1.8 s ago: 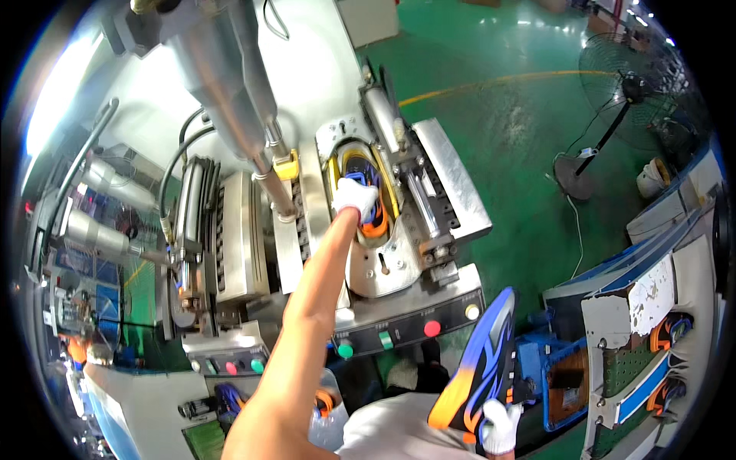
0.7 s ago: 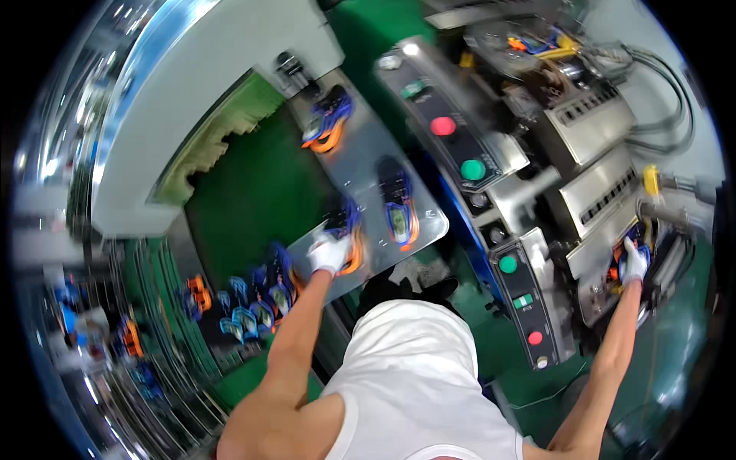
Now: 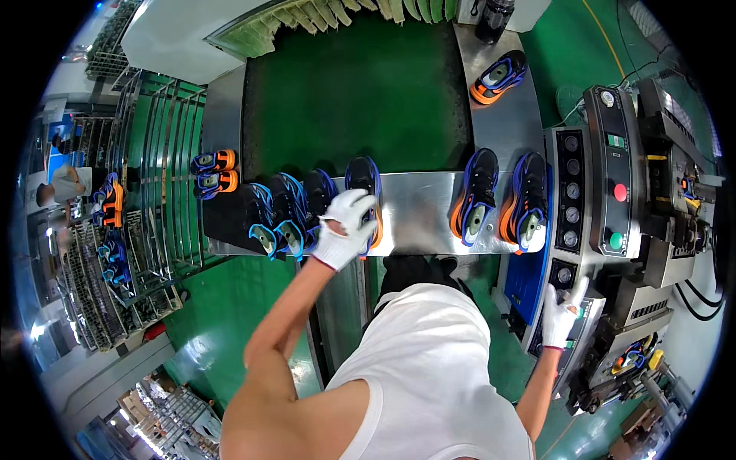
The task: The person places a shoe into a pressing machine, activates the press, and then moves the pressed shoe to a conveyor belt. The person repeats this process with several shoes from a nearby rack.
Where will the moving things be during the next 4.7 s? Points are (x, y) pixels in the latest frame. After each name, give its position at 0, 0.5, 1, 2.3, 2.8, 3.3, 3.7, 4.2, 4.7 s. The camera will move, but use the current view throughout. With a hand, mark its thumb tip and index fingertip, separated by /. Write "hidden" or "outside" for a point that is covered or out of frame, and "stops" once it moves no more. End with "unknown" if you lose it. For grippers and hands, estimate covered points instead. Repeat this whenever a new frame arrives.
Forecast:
black, blue and orange sneaker: (475, 195) (475, 195) (475, 195) (476, 410) outside outside hidden hidden hidden
black, blue and orange sneaker: (365, 202) (361, 203) (361, 203) (501, 366) outside outside hidden hidden hidden
black, blue and orange sneaker: hidden hidden hidden hidden hidden hidden hidden (342, 16) (344, 31)
left hand: (375, 224)/(374, 203) (349, 213)/(357, 201) (348, 203)/(359, 196) (470, 355)/(471, 339) outside (441, 450)/(454, 449) (330, 123)/(329, 115) (341, 22)/(338, 16) (351, 14)/(346, 16)
right hand: (550, 287)/(582, 275) (497, 311)/(519, 299) (485, 292)/(508, 276) (452, 407)/(459, 398) outside outside (483, 347)/(504, 342) (456, 380)/(470, 385) (469, 367)/(471, 379)

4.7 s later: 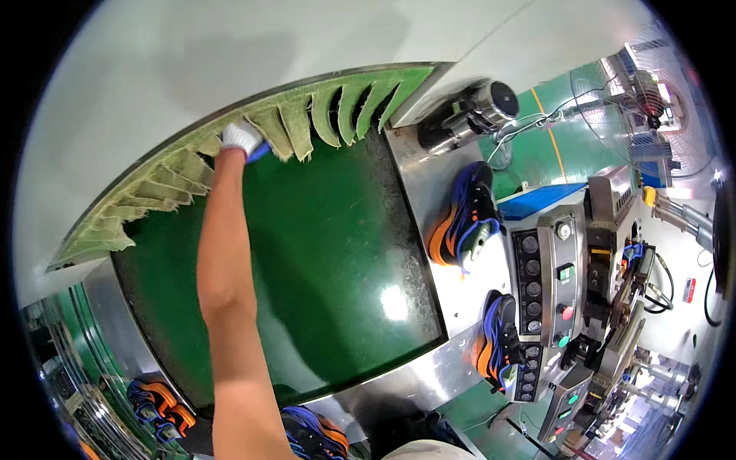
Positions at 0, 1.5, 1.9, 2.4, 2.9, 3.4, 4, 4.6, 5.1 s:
black, blue and orange sneaker: (630, 256) (623, 238) (645, 261) (469, 344) (398, 370) (399, 368) (419, 371) (426, 393) (426, 393)
black, blue and orange sneaker: (255, 149) (567, 403) (590, 379) (616, 248) (604, 239) (603, 238) (644, 267) stops
left hand: (264, 119)/(252, 117) (614, 248)/(618, 219) (646, 258)/(647, 228) (456, 368)/(433, 356) (410, 378)/(387, 370) (408, 386)/(387, 384) (437, 393)/(418, 380) (428, 395)/(435, 379) (428, 391)/(427, 370)
right hand: outside (570, 429)/(574, 407) (593, 404)/(594, 393) (627, 234)/(627, 237) (615, 228)/(613, 230) (618, 223)/(615, 224) (550, 344)/(576, 320) (521, 356)/(518, 345) (519, 347)/(519, 326)

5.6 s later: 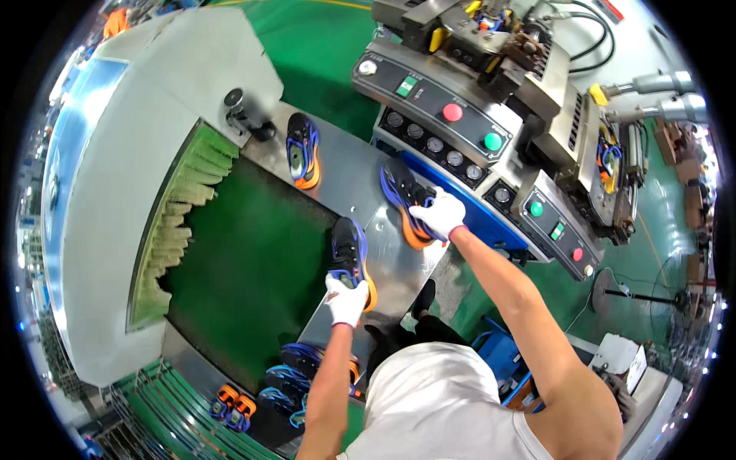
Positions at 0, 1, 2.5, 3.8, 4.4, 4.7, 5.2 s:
black, blue and orange sneaker: (608, 159) (608, 159) (608, 159) (608, 159) (608, 159) (586, 146) (587, 170)
black, blue and orange sneaker: (409, 204) (563, 454) hidden (581, 446) stops
black, blue and orange sneaker: (350, 262) (605, 391) hidden (613, 402) stops
black, blue and orange sneaker: hidden hidden (164, 258) (437, 238) (610, 277) (587, 295) (643, 166)
left hand: (367, 281)/(335, 272) (598, 391)/(611, 372) (165, 260)/(161, 264) (417, 206)/(417, 206) (608, 159)/(592, 135) (582, 143)/(577, 133) (567, 180)/(560, 169)
right hand: (417, 211)/(435, 193) (561, 453)/outside (529, 306)/(539, 306) (417, 264)/(435, 226) (577, 308)/(579, 293) (568, 328)/(565, 323) (617, 175)/(617, 171)

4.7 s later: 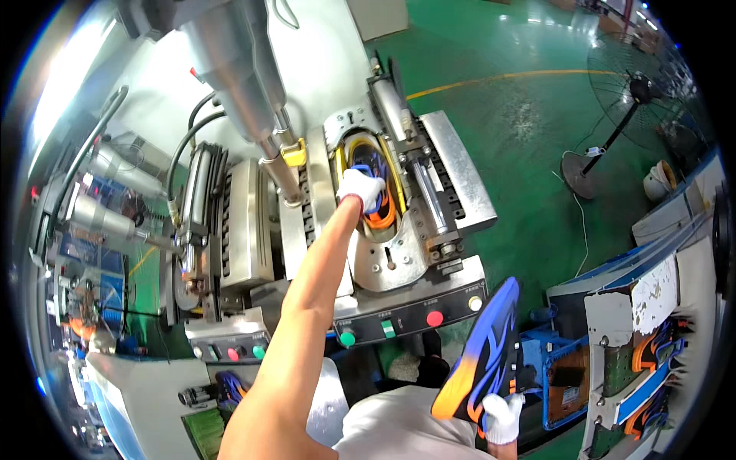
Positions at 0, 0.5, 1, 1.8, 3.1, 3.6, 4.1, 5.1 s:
black, blue and orange sneaker: (370, 187) (314, 317) (305, 408) (300, 404) stops
black, blue and orange sneaker: (195, 257) (195, 257) (195, 257) (195, 257) (195, 257) (195, 257) (225, 246) (318, 440)
black, blue and orange sneaker: (483, 356) (368, 199) (420, 177) hidden hidden (370, 176) stops
black, blue and orange sneaker: hidden hidden hidden hidden (270, 454) (275, 388) (331, 337) (231, 228)
left hand: (371, 184)/(358, 181) (304, 349)/(299, 339) (317, 409)/(314, 417) (251, 436)/(242, 433) (288, 458)/(276, 451) (181, 327)/(166, 312) (225, 241)/(211, 242) (323, 448)/(314, 458)
right hand: (484, 401)/(495, 381) (398, 202)/(400, 190) (410, 161)/(411, 157) (405, 350)/(381, 318) (280, 454)/(262, 440) (302, 410)/(293, 380) (350, 377)/(349, 336) (238, 226)/(239, 224)

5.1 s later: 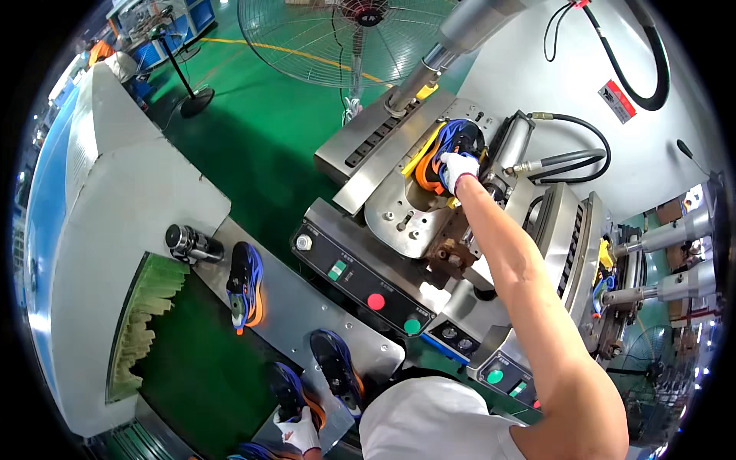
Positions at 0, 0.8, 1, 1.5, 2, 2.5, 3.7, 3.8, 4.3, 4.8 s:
black, blue and orange sneaker: (338, 370) (338, 370) (338, 370) (338, 370) (338, 370) (338, 370) outside outside outside outside
black, blue and orange sneaker: (296, 397) (295, 366) (293, 384) (296, 379) (298, 383) (298, 383) (467, 453) outside outside outside
black, blue and orange sneaker: (450, 155) (481, 153) (414, 204) stops
left hand: (303, 411)/(277, 412) (311, 394)/(288, 396) (312, 398)/(292, 398) (316, 405)/(290, 392) (291, 389)/(295, 381) (285, 381)/(291, 377) outside/(448, 443) outside outside (449, 437)/(459, 419)
right hand: (438, 153)/(444, 155) (454, 129)/(453, 137) (424, 198)/(443, 167) (371, 373)/(375, 341) (351, 379)/(338, 367) (344, 363)/(341, 362) outside outside outside outside

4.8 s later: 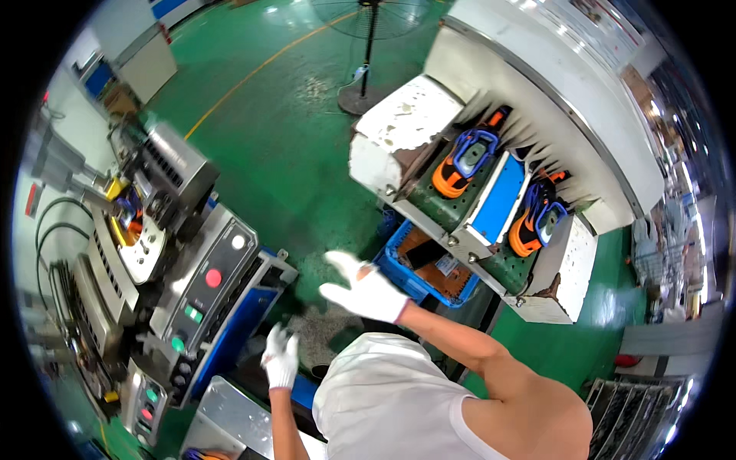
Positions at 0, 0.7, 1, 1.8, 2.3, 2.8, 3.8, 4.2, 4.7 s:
black, blue and orange sneaker: (129, 213) (129, 213) (129, 213) (129, 213) (129, 213) (129, 213) (152, 357) (262, 454) (256, 449)
black, blue and orange sneaker: hidden hidden outside outside outside (168, 362) (122, 224) (155, 200) (123, 260)
left hand: (297, 342)/(279, 328) outside outside outside outside (118, 304)/(101, 295) (168, 385)/(172, 384) (264, 450)/outside (265, 436)/(273, 450)
right hand: (329, 290)/(333, 255) (274, 388)/(259, 371) (280, 349)/(272, 327) (267, 401)/(256, 392) outside (204, 360)/(195, 336) (130, 216)/(133, 210) (147, 208)/(149, 204) (201, 326)/(166, 319)

